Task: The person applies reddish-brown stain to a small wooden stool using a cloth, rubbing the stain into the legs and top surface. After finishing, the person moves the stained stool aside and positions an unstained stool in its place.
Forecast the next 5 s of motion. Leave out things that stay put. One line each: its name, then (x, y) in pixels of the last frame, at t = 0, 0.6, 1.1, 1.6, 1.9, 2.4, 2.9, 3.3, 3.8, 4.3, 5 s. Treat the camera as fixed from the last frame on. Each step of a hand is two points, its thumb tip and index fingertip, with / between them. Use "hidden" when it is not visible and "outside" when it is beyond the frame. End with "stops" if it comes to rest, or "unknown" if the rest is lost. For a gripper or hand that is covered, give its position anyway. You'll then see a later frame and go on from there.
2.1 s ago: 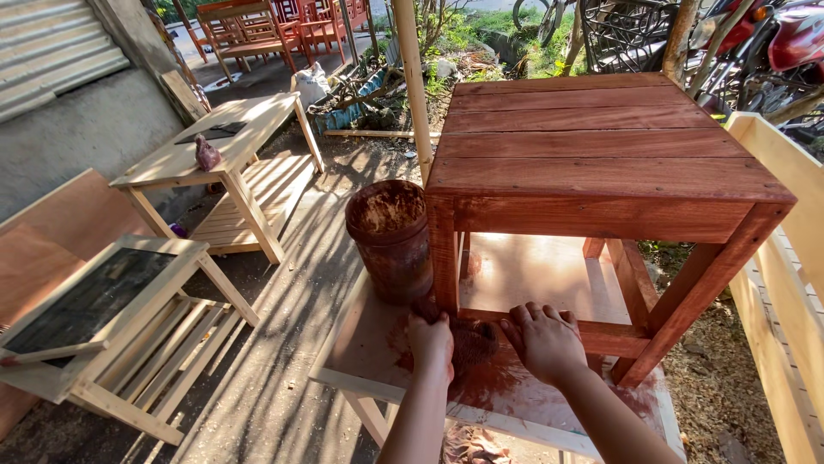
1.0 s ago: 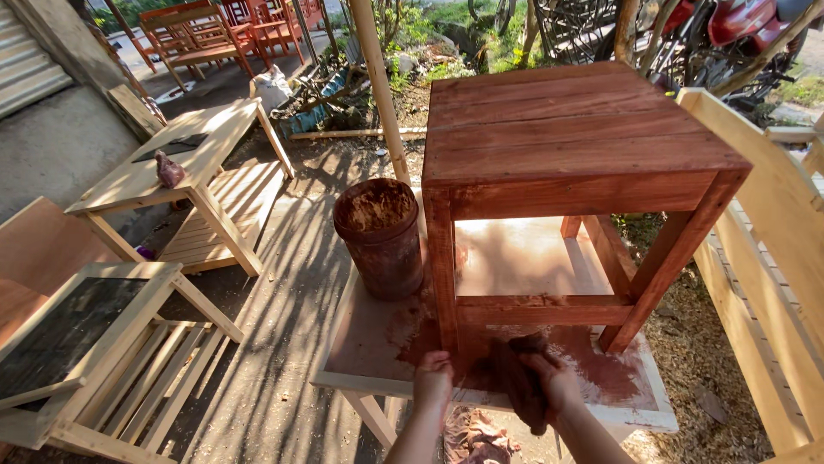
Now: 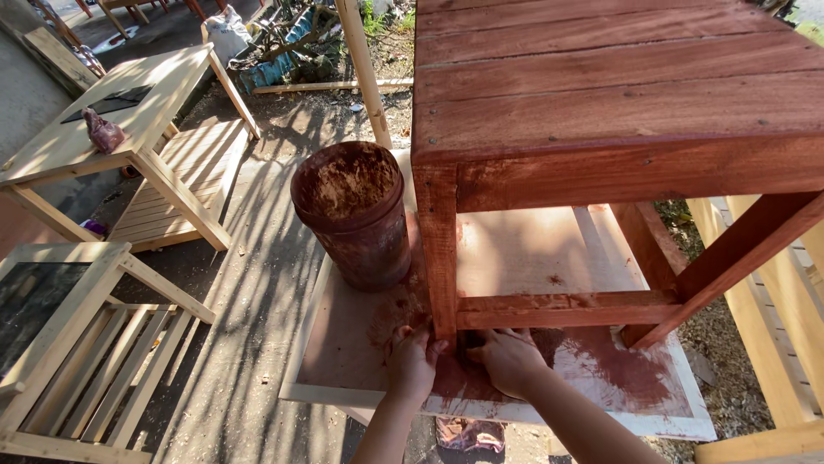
dark reddish-brown staining cloth: (521, 345) (524, 357) (479, 369) (475, 362) (450, 349) (434, 344) (437, 353) (434, 197) (446, 223) (436, 287) (431, 257)
left hand: (444, 340)/(436, 331) (449, 336)/(438, 317) (459, 369)/(447, 307) (459, 302)/(453, 293) (404, 275)/(394, 258) (414, 300)/(452, 292) (396, 283)/(403, 267) (438, 150)/(424, 137) (450, 187)/(436, 169) (451, 270)/(438, 240) (417, 227)/(409, 198)
right hand: (490, 357)/(468, 349) (478, 359)/(461, 338) (470, 374)/(455, 343) (480, 351)/(473, 319) (453, 294)/(453, 296) (405, 279)/(402, 269) (404, 308)/(396, 294) (560, 132)/(565, 75) (555, 144)/(561, 98) (529, 269)/(534, 215) (544, 303)/(540, 283)

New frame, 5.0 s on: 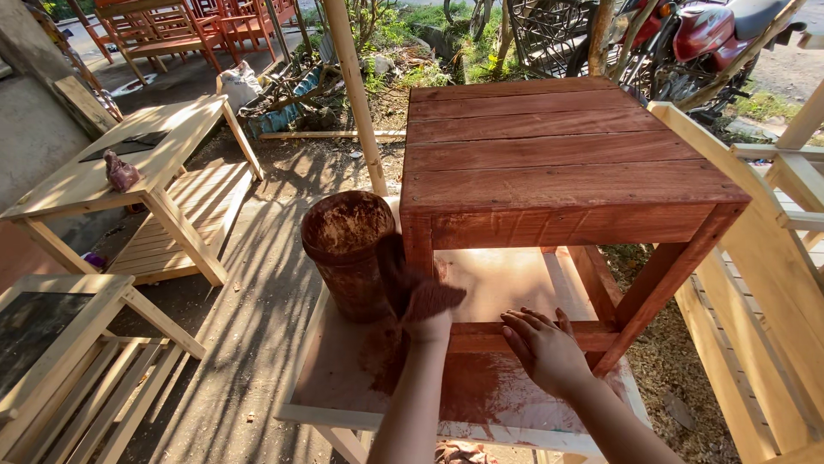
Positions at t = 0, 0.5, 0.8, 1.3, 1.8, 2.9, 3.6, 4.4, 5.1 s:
dark reddish-brown staining cloth: (415, 294) (420, 360) (409, 351) (414, 278) (404, 259) (507, 375) (561, 436) (547, 413) (561, 436)
left hand: (403, 267)/(396, 244) (433, 323)/(420, 307) (421, 312)/(418, 304) (398, 205)/(401, 197) (393, 218)/(407, 207) (469, 365)/(468, 361) (495, 382)/(480, 346) (457, 374)/(459, 354) (527, 389)/(519, 364)
right hand: (511, 333)/(508, 317) (513, 342)/(512, 314) (504, 344)/(506, 311) (496, 344)/(502, 307) (506, 334)/(505, 306) (597, 331)/(511, 310) (622, 406)/(613, 406) (638, 395)/(632, 396) (564, 399)/(549, 375)

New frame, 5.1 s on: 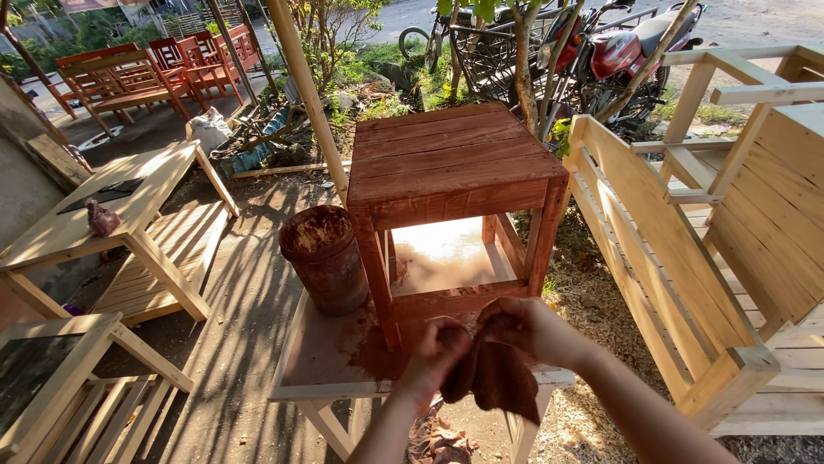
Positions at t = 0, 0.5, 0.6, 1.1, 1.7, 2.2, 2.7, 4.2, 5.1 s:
dark reddish-brown staining cloth: (493, 370) (465, 365) (468, 363) (471, 287) (440, 311) (520, 297) (551, 329) (548, 307) (568, 307)
left hand: (465, 338)/(463, 326) (452, 340)/(451, 319) (444, 336)/(439, 315) (379, 336)/(359, 320) (414, 319)/(378, 295) (397, 331)/(354, 305) (361, 343)/(333, 315) (374, 362)/(365, 345) (357, 337)/(347, 320)
right hand: (489, 338)/(479, 324) (483, 390)/(467, 369) (482, 373)/(471, 359) (459, 313)/(482, 276) (425, 333)/(405, 295) (522, 320)/(492, 280) (573, 337)/(567, 317) (538, 320)/(527, 292) (545, 315)/(576, 295)

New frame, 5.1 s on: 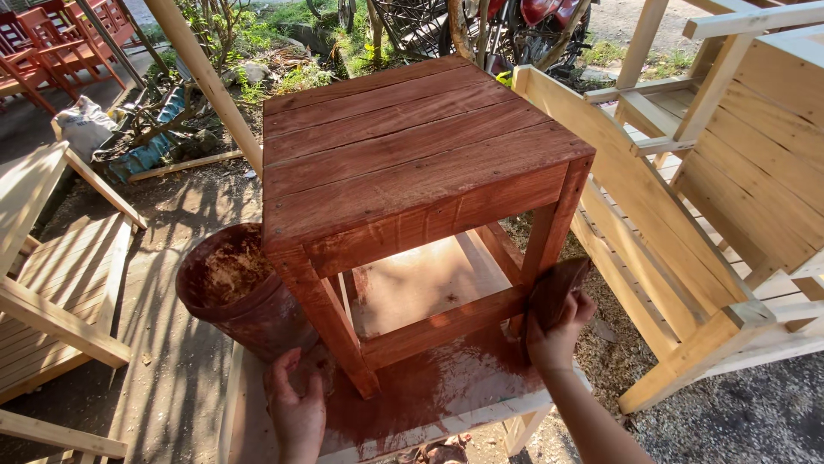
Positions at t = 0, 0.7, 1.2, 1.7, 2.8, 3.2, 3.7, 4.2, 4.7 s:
dark reddish-brown staining cloth: (556, 293) (529, 344) (464, 365) (490, 361) (522, 334) (525, 366) (535, 312) (568, 182) (484, 295)
left hand: (313, 373)/(297, 355) (328, 379)/(317, 358) (322, 379)/(313, 359) (321, 391)/(310, 370) (384, 376)/(383, 368) (374, 391)/(374, 381) (383, 380)/(382, 369) (397, 341)/(397, 332) (381, 378)/(378, 372)
right hand: (530, 304)/(564, 279) (516, 347)/(538, 323) (473, 326)/(465, 330) (497, 338)/(488, 314) (516, 321)/(534, 295) (525, 328)/(532, 322) (541, 280)/(555, 256) (567, 152)/(587, 128) (482, 323)/(454, 288)

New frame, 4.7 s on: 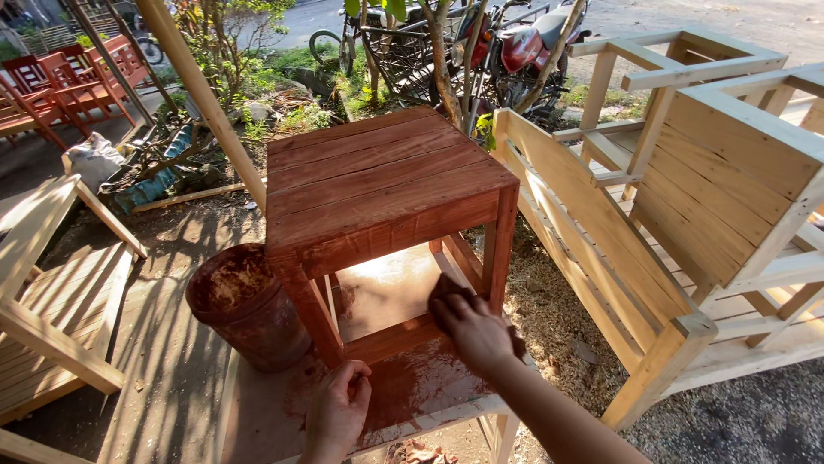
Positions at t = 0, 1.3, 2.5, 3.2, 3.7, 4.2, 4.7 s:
dark reddish-brown staining cloth: (461, 309) (525, 240) (510, 367) (474, 340) (492, 316) (422, 347) (401, 362)
left hand: (367, 382)/(364, 376) (400, 358)/(400, 351) (391, 384)/(390, 380) (371, 382)/(370, 378) (372, 374)/(371, 369) (353, 378)/(352, 373) (318, 369)/(317, 362)
right hand: (459, 335)/(434, 303) (522, 234)/(535, 189) (492, 352)/(503, 323) (458, 347)/(457, 300) (481, 332)/(483, 285) (410, 365)/(408, 315) (392, 369)/(375, 340)

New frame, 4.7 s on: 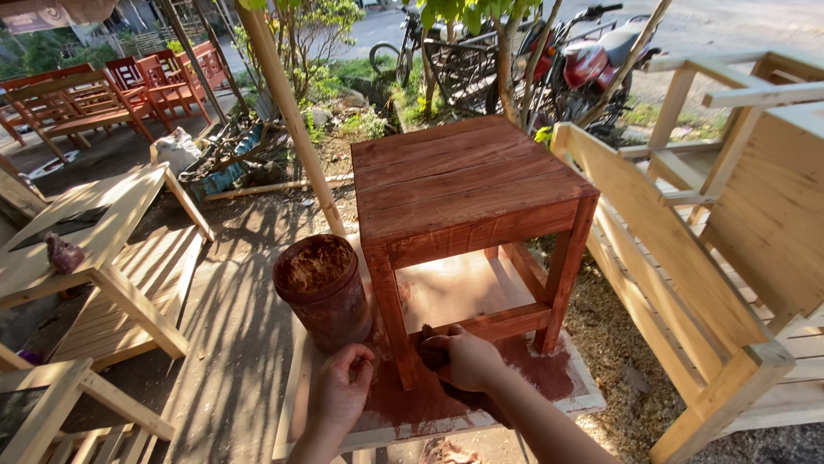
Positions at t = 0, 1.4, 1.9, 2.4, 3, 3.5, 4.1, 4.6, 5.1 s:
dark reddish-brown staining cloth: (448, 365) (438, 191) (582, 173) (401, 215) (528, 209) (631, 189) (384, 204) (425, 199) (574, 165)
left hand: (369, 361)/(368, 355) (324, 270)/(323, 267) (349, 248)/(348, 247) (326, 250)/(324, 244) (338, 249)/(336, 245) (338, 254)/(337, 251) (316, 246)/(320, 243) (314, 238)/(315, 236) (328, 235)/(330, 232)
right hand: (439, 371)/(422, 340) (438, 204)/(424, 176) (565, 181)/(577, 167) (387, 259)/(356, 238) (516, 247)/(502, 229) (604, 210)/(608, 184) (353, 218)/(349, 214) (416, 210)/(429, 191) (556, 177)/(576, 167)

